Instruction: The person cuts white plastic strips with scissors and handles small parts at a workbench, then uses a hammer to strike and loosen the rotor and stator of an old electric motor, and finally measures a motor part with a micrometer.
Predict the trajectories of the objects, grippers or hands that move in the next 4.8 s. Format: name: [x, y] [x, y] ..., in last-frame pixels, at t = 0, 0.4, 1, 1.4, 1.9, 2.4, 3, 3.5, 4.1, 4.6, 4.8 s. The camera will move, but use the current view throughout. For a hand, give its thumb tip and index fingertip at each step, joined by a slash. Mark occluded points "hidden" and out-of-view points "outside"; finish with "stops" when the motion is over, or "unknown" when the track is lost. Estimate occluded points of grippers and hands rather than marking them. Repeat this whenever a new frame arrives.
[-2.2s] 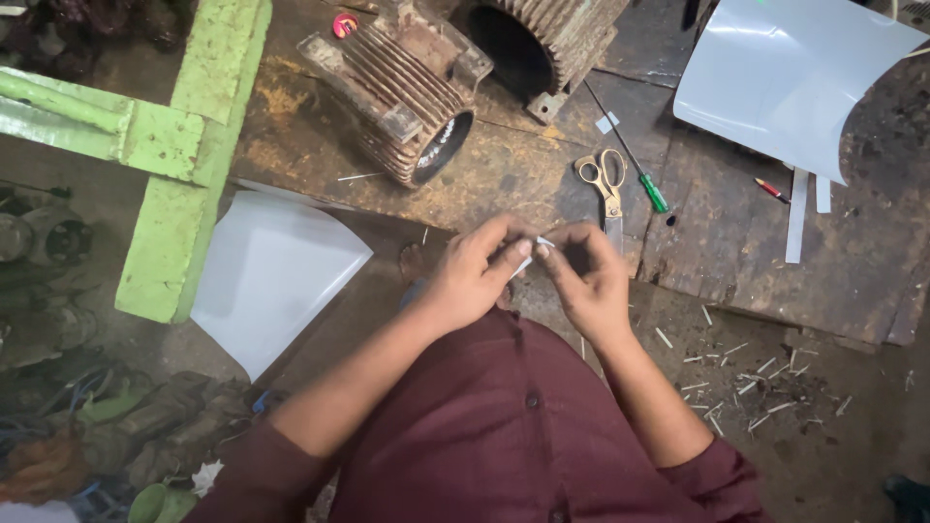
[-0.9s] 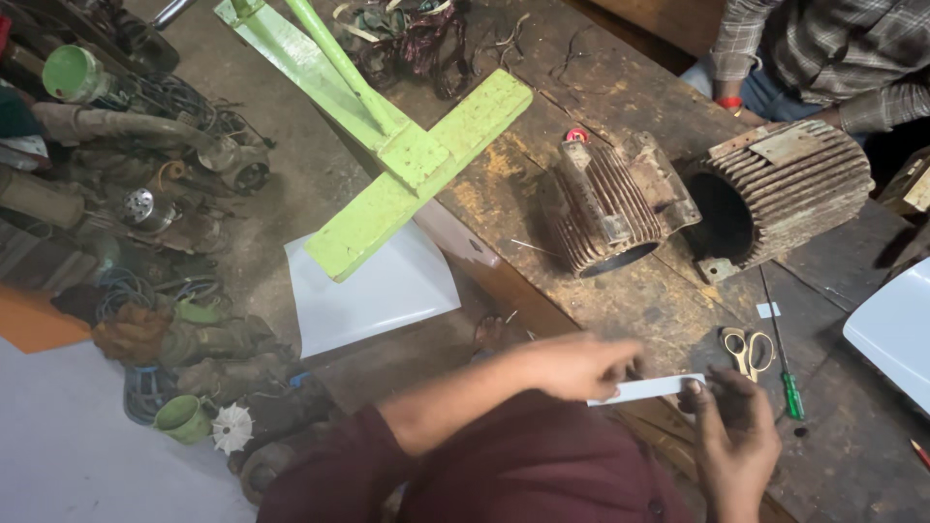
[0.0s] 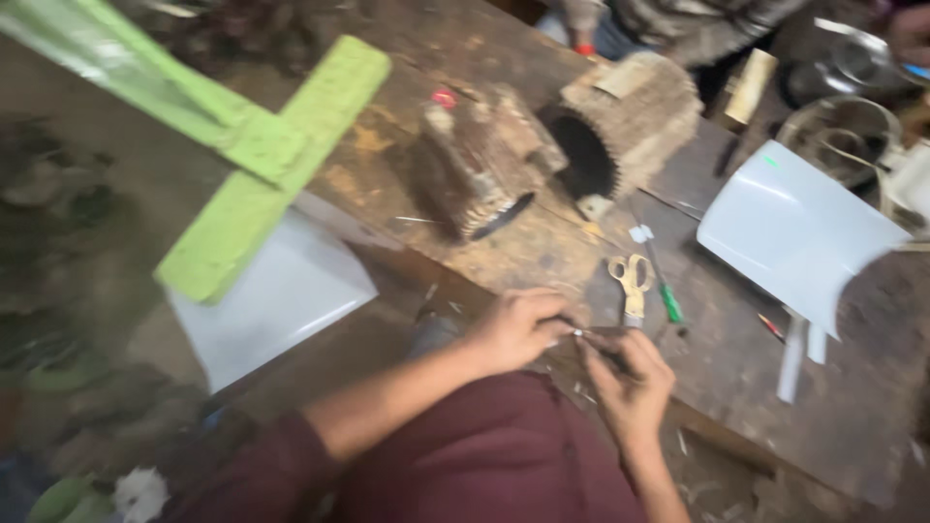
small white plastic strip: [575, 331] [585, 330] [604, 286] [547, 262] [549, 261] [548, 264] [578, 298] [583, 306] [571, 312] [566, 321] [573, 315]
brass-handled scissors: [634, 296] [634, 296] [634, 296] [608, 294] [581, 297] [580, 299] [621, 335] [614, 342] [586, 336] [601, 336] [606, 332]
left hand: [566, 330]/[578, 317] [576, 327]/[579, 313] [596, 274]/[603, 268] [541, 311]/[559, 294] [547, 308]/[567, 290] [548, 311]/[563, 299] [549, 339]/[563, 332] [568, 298]/[570, 290] [559, 307]/[562, 302] [569, 296]/[574, 289] [567, 294]/[573, 289]
right hand: [589, 347]/[599, 341] [587, 338]/[592, 331] [607, 302]/[624, 299] [609, 288]/[617, 280] [584, 295]/[586, 281] [584, 294]/[584, 277] [593, 310]/[591, 309] [588, 323]/[592, 314] [576, 320]/[591, 315] [578, 313]/[586, 318] [585, 308]/[598, 309]

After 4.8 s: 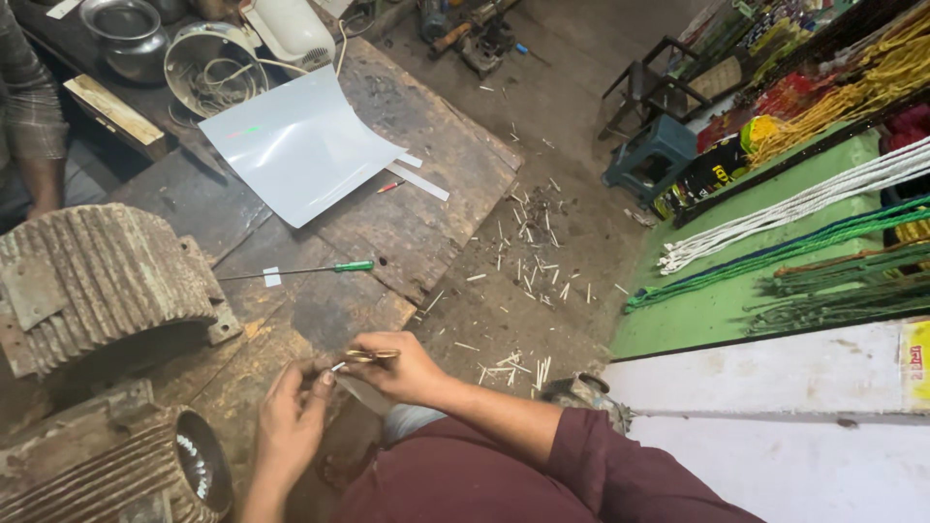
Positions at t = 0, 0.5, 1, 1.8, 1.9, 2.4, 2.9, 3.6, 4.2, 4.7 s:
small white plastic strip: [349, 379] [345, 391] [273, 379] [273, 379] [273, 377] [271, 377] [288, 376] [282, 415] [280, 442] [329, 377]
brass-handled scissors: [372, 356] [365, 343] [350, 339] [341, 358] [356, 337] [361, 327] [347, 311] stops
left hand: [325, 380]/[319, 368] [319, 380]/[314, 370] [321, 384]/[316, 368] [321, 401]/[317, 371] [319, 398]/[314, 365] [321, 393]/[317, 366] [288, 383]/[280, 365] [271, 429]/[262, 423] [257, 451]/[252, 457] [175, 438]/[166, 440]
right hand: [344, 372]/[347, 357] [330, 364]/[337, 356] [331, 347]/[337, 329] [333, 355]/[325, 346] [326, 349]/[327, 337] [328, 343]/[319, 331] [344, 368]/[332, 326] [354, 435]/[301, 396] [324, 436]/[303, 417] [332, 392]/[320, 367]

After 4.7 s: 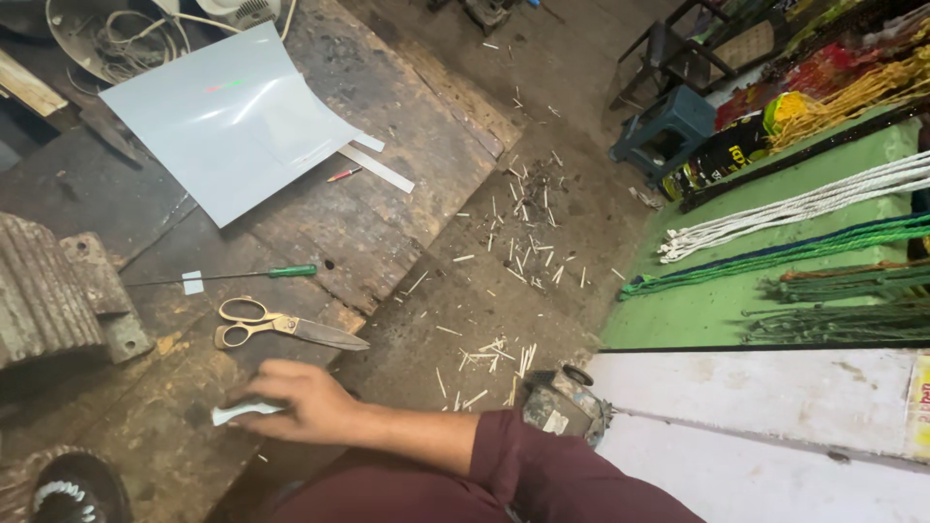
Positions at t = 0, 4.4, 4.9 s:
small white plastic strip: [244, 411] [219, 472] [155, 461]
right hand: [248, 428]/[232, 401] [229, 483]/[219, 466] [171, 461]/[160, 449]

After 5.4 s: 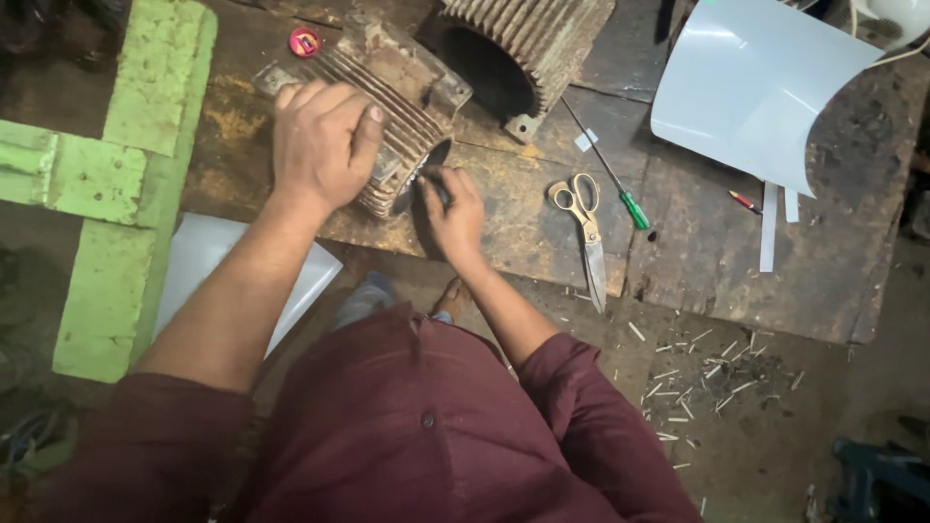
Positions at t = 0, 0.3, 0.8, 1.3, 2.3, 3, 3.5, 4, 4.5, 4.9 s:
brass-handled scissors: [589, 228] [589, 228] [589, 228] [589, 228] [589, 228] [589, 228] [589, 228] [589, 228] [587, 222] [583, 168]
smaller finned motor housing: [371, 116] [374, 116] [376, 115] [375, 113] [368, 112] [385, 131] [381, 130] [382, 129] [366, 123] [371, 123]
left hand: [377, 112]/[369, 118] [378, 112]/[372, 117] [379, 112]/[372, 116] [378, 110]/[373, 116] [265, 130]/[260, 110] [297, 129]/[306, 126] [300, 136]/[309, 126] [296, 129]/[304, 109] [294, 102]/[304, 85] [298, 121]/[285, 93]
right hand: [424, 183]/[428, 173] [424, 184]/[427, 174] [423, 174]/[434, 167] [424, 184]/[433, 164] [437, 200]/[444, 185] [429, 202]/[434, 186] [427, 212]/[423, 189] [435, 231]/[439, 207] [585, 245]/[606, 222] [481, 212]/[492, 192]

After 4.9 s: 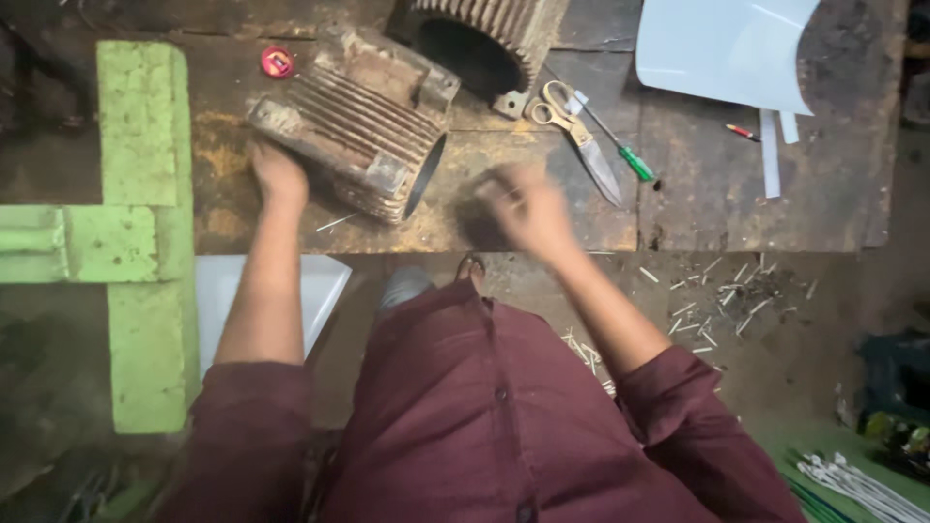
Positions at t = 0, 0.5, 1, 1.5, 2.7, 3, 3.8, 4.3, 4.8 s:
smaller finned motor housing: [356, 128] [349, 130] [409, 199] [413, 173] [444, 158] stops
curled white plastic sheet: [722, 49] [722, 49] [722, 49] [722, 49] [626, 167] [606, 178] [563, 219] [530, 232] [533, 238]
left hand: [285, 141]/[266, 116] [292, 190]/[285, 171] [337, 172]/[348, 179] [389, 89]/[362, 105] [612, 164]/[621, 147] [616, 187]/[608, 168] [580, 209]/[585, 213] [537, 213]/[520, 224] [545, 207]/[543, 207]
right hand: [488, 197]/[494, 175] [414, 207]/[439, 184] [462, 251]/[482, 252] [743, 94]/[704, 119] [713, 241]/[701, 217] [714, 287]/[709, 206] [646, 274]/[615, 232] [603, 282]/[569, 237] [593, 290]/[572, 239]

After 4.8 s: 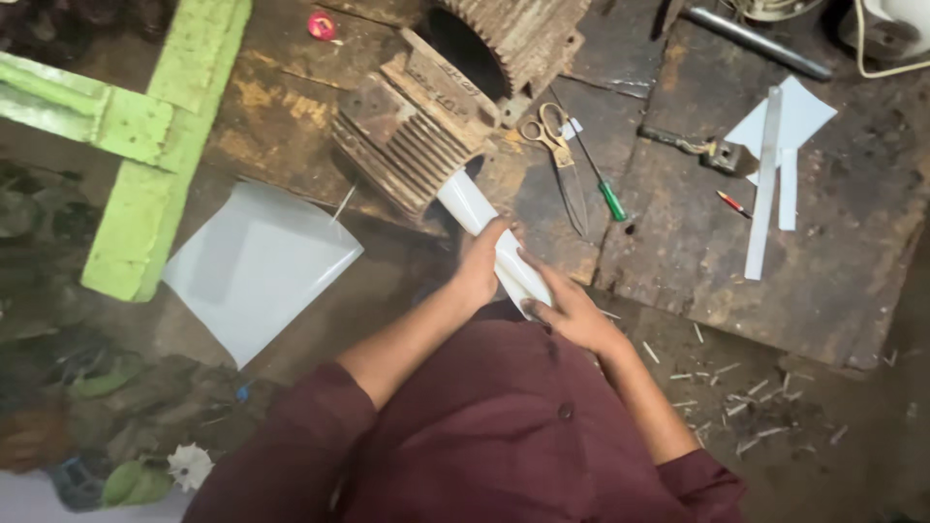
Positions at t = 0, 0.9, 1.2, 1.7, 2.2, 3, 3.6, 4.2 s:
smaller finned motor housing: [417, 128] [417, 128] [417, 128] [417, 128] [417, 128] [419, 126] [410, 138] [595, 284]
curled white plastic sheet: [494, 241] [531, 256] [502, 250] [494, 242] [483, 216] [467, 197] [401, 148] [581, 286]
left hand: [510, 213]/[511, 215] [524, 207]/[534, 216] [491, 199]/[502, 206] [479, 188]/[495, 195] [440, 234]/[454, 236] [357, 101]/[358, 109] [342, 123]/[360, 137] [523, 245]/[512, 260]
right hand: [534, 307]/[528, 252] [556, 328]/[566, 252] [529, 311]/[530, 238] [518, 301]/[521, 230] [502, 236]/[512, 194] [521, 164]/[540, 145] [463, 147]/[485, 143] [652, 308]/[663, 299]

